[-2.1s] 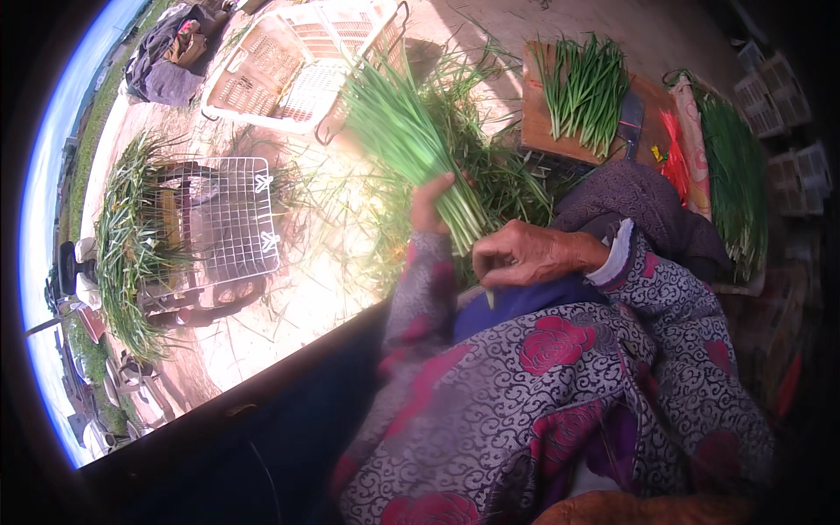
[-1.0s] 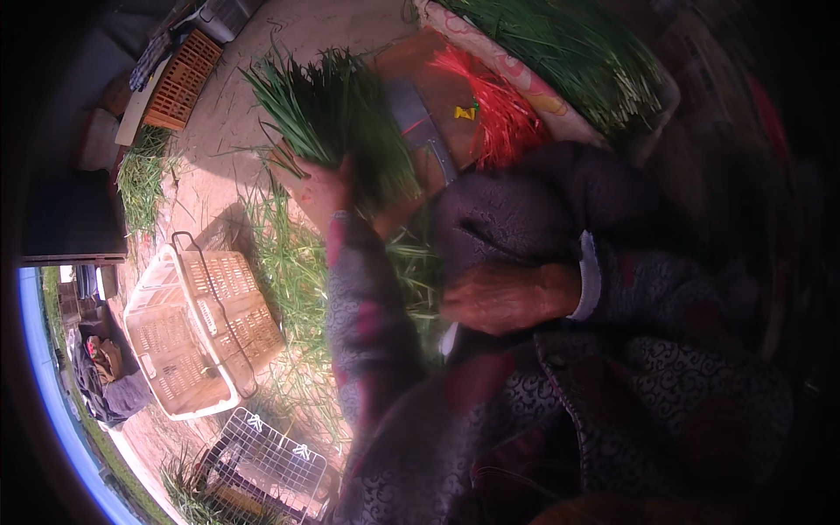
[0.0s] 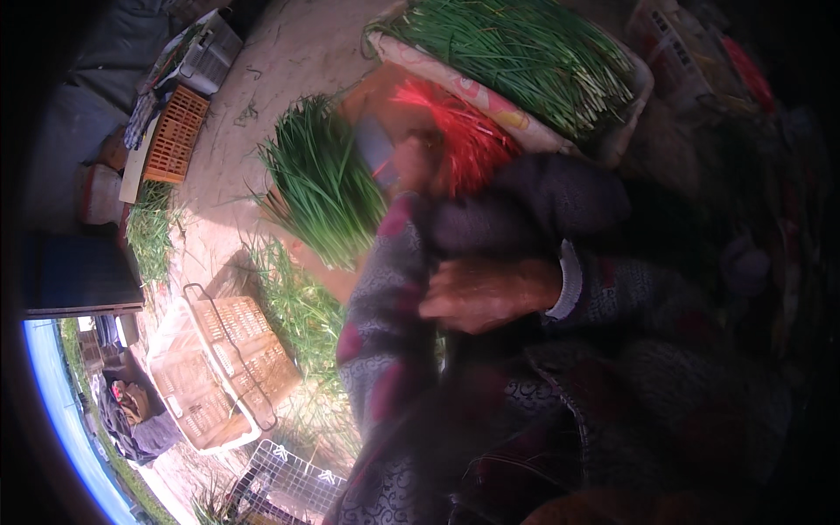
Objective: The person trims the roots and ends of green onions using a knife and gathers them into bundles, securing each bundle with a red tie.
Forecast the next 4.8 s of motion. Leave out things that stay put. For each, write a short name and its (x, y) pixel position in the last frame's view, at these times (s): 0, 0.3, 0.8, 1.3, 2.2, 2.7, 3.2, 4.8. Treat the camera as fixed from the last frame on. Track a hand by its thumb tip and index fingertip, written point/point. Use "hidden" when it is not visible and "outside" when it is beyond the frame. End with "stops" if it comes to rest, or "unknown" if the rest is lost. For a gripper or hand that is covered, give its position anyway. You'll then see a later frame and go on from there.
green candy wrapper: hidden hidden hidden hidden (447, 193) (441, 319) (423, 346) (426, 347)
yellow wrapped candy: hidden hidden hidden hidden (441, 234) (423, 365) (420, 385) hidden
left hand: (436, 144)/(434, 134) (439, 140)/(437, 128) (431, 132)/(429, 124) (426, 128)/(427, 119) (439, 205)/(437, 208) (417, 322)/(418, 322) (403, 351)/(408, 346) (417, 347)/(417, 343)
right hand: (444, 321)/(437, 316) (458, 316)/(448, 311) (471, 310)/(438, 299) (476, 307)/(437, 300) (454, 177)/(455, 185) (454, 313)/(453, 315) (440, 351)/(429, 336) (445, 356)/(432, 346)

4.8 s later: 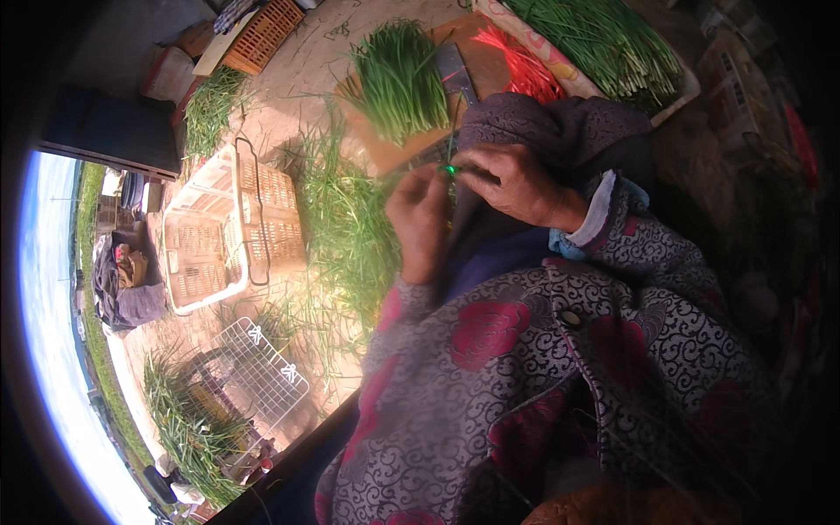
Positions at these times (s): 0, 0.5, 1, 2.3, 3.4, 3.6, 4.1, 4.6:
green candy wrapper: (450, 169) (461, 182) (450, 182) (479, 184) (531, 118) (510, 61) hidden hidden
dark purple cloth: (551, 131) (551, 131) (551, 131) (551, 131) (551, 131) (551, 131) (565, 135) (510, 112)
light blue knitted cloth: (564, 244) (564, 244) (564, 244) (564, 244) (564, 244) (564, 244) (621, 261) (611, 251)
left hand: (442, 173)/(442, 172) (448, 185)/(436, 165) (440, 186)/(440, 179) (463, 182)/(464, 184) (342, 169)/(390, 144) (339, 186)/(364, 171) (513, 166)/(515, 118) (462, 110)/(451, 96)
right hand: (464, 178)/(456, 161) (469, 172)/(458, 178) (469, 169)/(457, 181) (501, 193)/(494, 180) (559, 134)/(549, 116) (531, 99)/(525, 81) (564, 263)/(582, 239) (576, 252)/(589, 250)

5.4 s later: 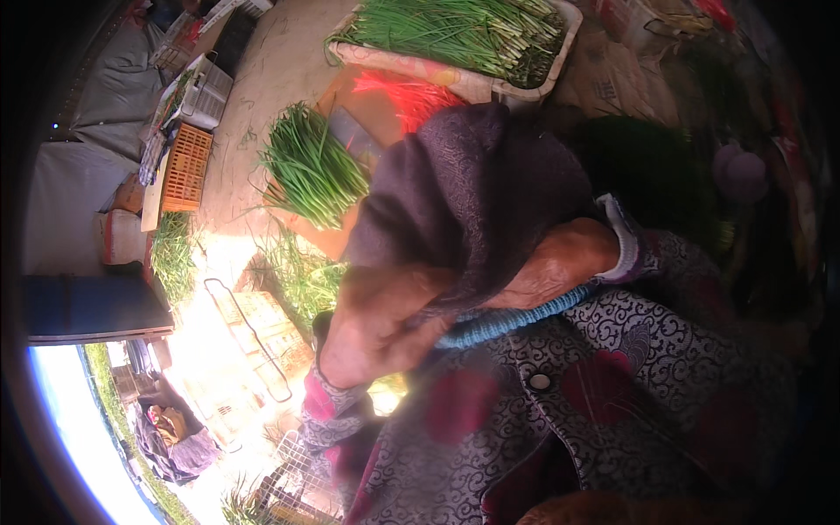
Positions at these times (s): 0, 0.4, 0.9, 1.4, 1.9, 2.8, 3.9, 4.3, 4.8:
dark purple cloth: (472, 197) (461, 195) (464, 194) (480, 208) (488, 234) (439, 251) (463, 238) (523, 229) (534, 210)
light blue knitted cloth: (512, 320) (536, 301) stops
left hand: (449, 313)/(445, 289) (479, 309)/(484, 300) (420, 146)/(415, 133) (459, 220)/(459, 210) (443, 200)/(455, 190) (438, 164)/(434, 170) (382, 158)/(380, 152) (460, 241)/(461, 228) (438, 230)/(439, 217)
right hand: (479, 305)/(459, 289) (492, 120)/(480, 113) (491, 136)/(484, 144) (448, 155)/(453, 162) (472, 158)/(473, 152) (515, 214)/(520, 204) (549, 207)/(555, 197) (599, 207)/(604, 196) (627, 193)/(631, 179)

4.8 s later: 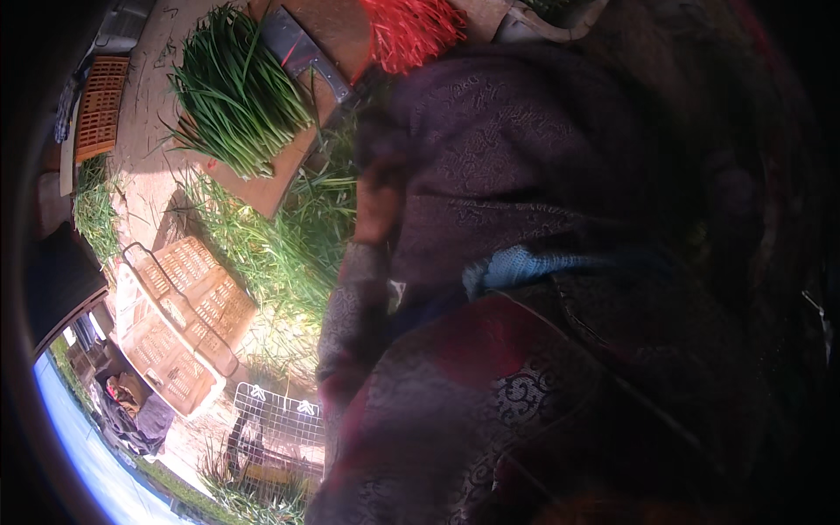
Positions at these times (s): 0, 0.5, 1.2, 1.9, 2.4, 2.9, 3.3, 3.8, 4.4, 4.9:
dark purple cloth: (512, 151) (681, 331) (497, 282) (618, 289) (311, 445) stops
light blue knitted cloth: (518, 268) (555, 234) (516, 137) (475, 271) hidden hidden hidden hidden hidden hidden
left hand: (407, 180)/(410, 162) (478, 275)/(480, 266) (487, 291)/(509, 273) (484, 204)/(484, 185) (341, 47)/(339, 42) (347, 6)/(336, 5) (354, 5)/outside (406, 11)/outside outside outside
right hand: (623, 170)/(630, 154) (689, 172)/(693, 128) (521, 118)/(480, 87) (529, 302)/(505, 296) (496, 263)/(473, 256) (636, 42)/(611, 22) outside outside outside outside

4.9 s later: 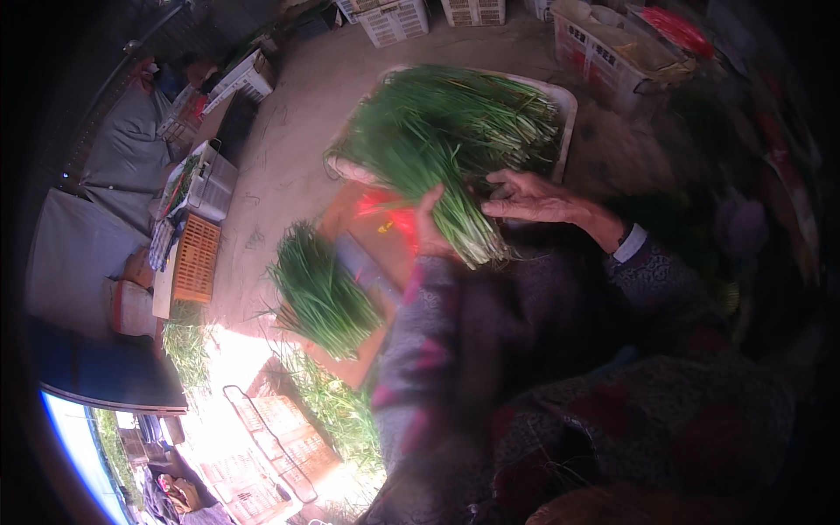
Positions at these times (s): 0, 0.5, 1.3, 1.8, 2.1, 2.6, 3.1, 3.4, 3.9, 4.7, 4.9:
bunch of green onions: (430, 177) (339, 266) (379, 444) (317, 417) (341, 411) (339, 485) (318, 475) (320, 480) (335, 460) (340, 421) (362, 400)
handful of wilted onion leaves: hidden hidden hidden hidden hidden hidden hidden hidden (258, 398) (338, 370) (353, 285)
left hand: (436, 183)/(458, 179) (386, 355)/(378, 318) (370, 441)/(349, 430) (341, 486)/(331, 474) (356, 492)/(366, 484) (345, 489)/(343, 472) (381, 499)/(376, 492) (372, 512)/(371, 501) (391, 493)/(376, 483) (391, 464)/(380, 453) (402, 456)/(391, 445)
right hand: (487, 213)/(487, 176) (307, 242)/(290, 225) (362, 472)/(322, 452) (296, 433)/(299, 432) (331, 422)/(332, 414) (393, 507)/(377, 516) (295, 466)/(275, 431) (311, 457)/(333, 433) (255, 370)/(265, 389) (323, 372)/(325, 368) (367, 258)/(347, 272)

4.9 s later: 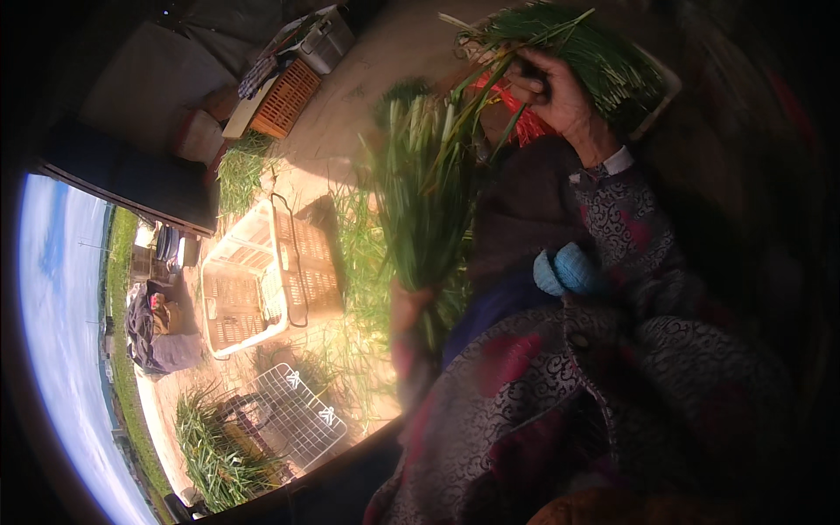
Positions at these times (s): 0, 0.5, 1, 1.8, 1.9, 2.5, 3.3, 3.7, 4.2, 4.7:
bunch of green onions: (423, 217) (420, 212) (415, 224) (421, 222) (421, 223) (420, 226) (390, 234) (370, 248) (367, 254) (329, 279)
handful of wilted onion leaves: (496, 68) (495, 127) (526, 143) (463, 166) (464, 160) (541, 90) (458, 153) (484, 77) (438, 160) (418, 149)
left hand: (433, 285)/(428, 271) (425, 280)/(423, 275) (437, 280)/(436, 270) (442, 279)/(433, 262) (442, 282)/(433, 265) (437, 286)/(432, 277) (420, 304)/(415, 286) (414, 312)/(410, 295) (410, 322)/(410, 308) (352, 311)/(355, 293)
right hand: (517, 54)/(497, 56) (476, 155)/(467, 118) (542, 92)/(503, 90) (432, 152)/(428, 135) (429, 154)/(424, 137) (562, 47)/(541, 52) (427, 137)/(430, 133) (488, 56)/(472, 58) (405, 155)/(408, 153) (403, 146)/(392, 146)

